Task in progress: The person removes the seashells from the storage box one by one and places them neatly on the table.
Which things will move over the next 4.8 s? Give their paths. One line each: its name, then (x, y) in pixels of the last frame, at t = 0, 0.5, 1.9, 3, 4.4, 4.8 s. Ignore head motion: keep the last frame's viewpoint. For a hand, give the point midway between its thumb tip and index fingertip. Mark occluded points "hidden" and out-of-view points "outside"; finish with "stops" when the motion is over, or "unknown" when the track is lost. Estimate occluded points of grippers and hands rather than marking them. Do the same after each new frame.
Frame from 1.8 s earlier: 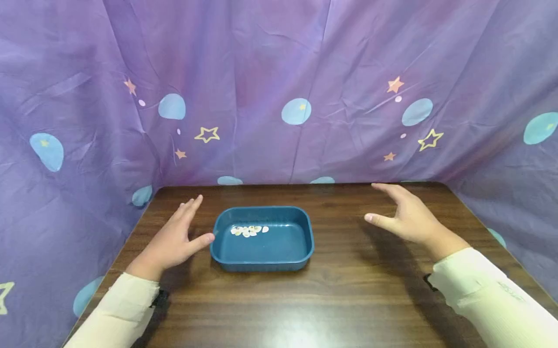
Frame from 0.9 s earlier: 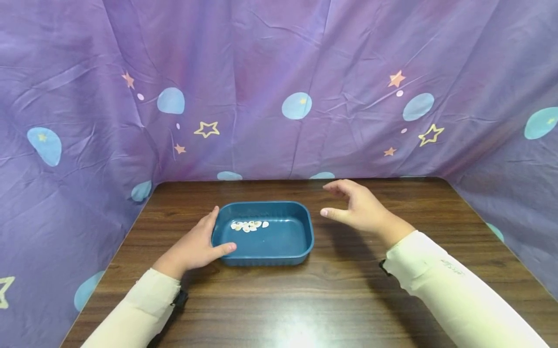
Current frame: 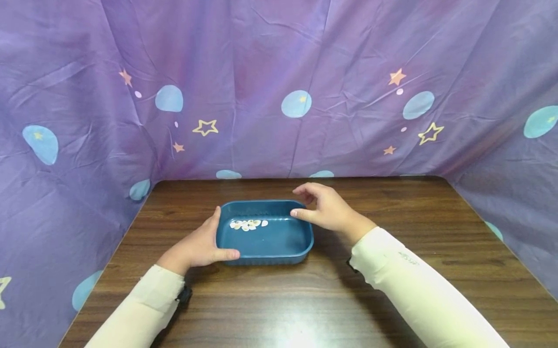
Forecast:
right hand: (300, 203) (285, 206) (270, 221) (274, 226) stops

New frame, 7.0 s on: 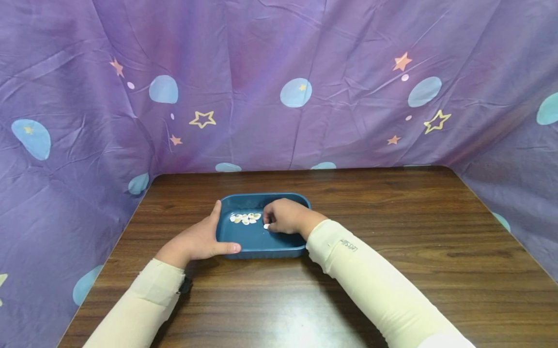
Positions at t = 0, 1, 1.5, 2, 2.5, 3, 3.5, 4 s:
small white seashell: (266, 226) (262, 216) (275, 209) (290, 206) (309, 202) (324, 204) (326, 212) (325, 217)
right hand: (276, 226) (272, 216) (285, 210) (299, 207) (319, 204) (332, 205) (334, 213) (334, 217)

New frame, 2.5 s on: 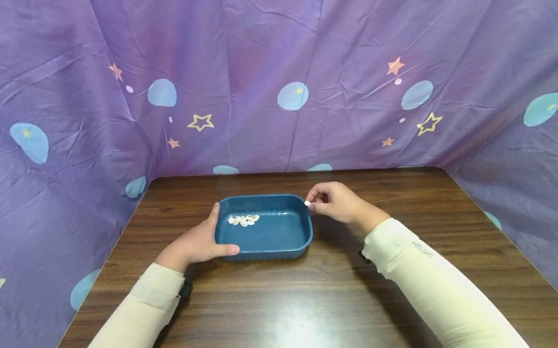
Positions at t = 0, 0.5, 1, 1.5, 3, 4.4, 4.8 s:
small white seashell: (307, 203) (321, 205) (323, 213) (322, 218) hidden hidden hidden
right hand: (316, 205) (329, 206) (331, 214) (331, 217) (302, 204) (266, 213) (265, 218)

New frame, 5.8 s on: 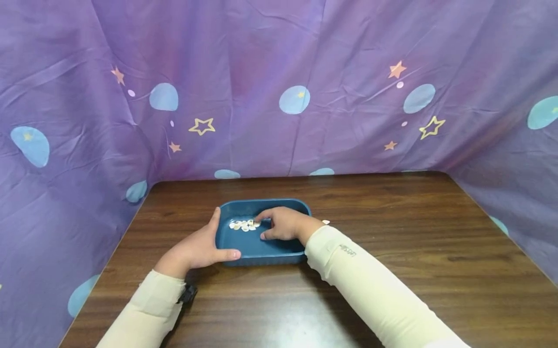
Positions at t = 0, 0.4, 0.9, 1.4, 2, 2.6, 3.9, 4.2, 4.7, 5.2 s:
small white seashell: (256, 224) (262, 229) stops

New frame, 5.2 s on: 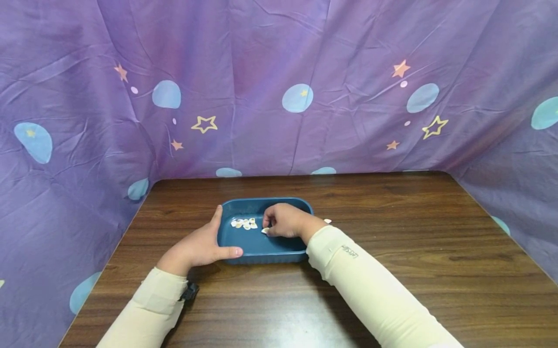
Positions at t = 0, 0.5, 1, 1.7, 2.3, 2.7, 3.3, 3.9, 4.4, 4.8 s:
small white seashell: (265, 230) (262, 225) (261, 220) (281, 206) (320, 205) (335, 211) (338, 220) stops
right hand: (275, 230) (272, 226) (272, 220) (290, 207) (328, 205) (342, 211) (347, 220) (346, 221) (327, 203) (298, 207)

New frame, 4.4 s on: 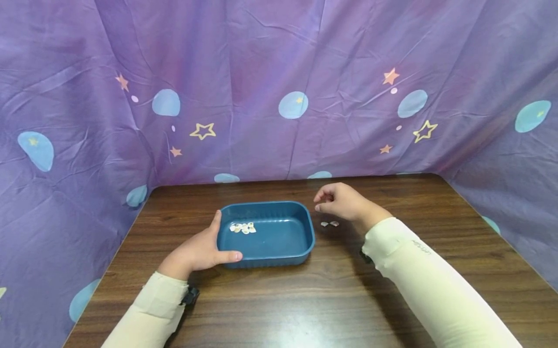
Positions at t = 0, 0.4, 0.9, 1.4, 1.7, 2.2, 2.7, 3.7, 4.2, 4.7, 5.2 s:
right hand: (323, 205) (296, 209) (275, 215) (263, 225) (263, 230) (262, 232) (265, 235) stops

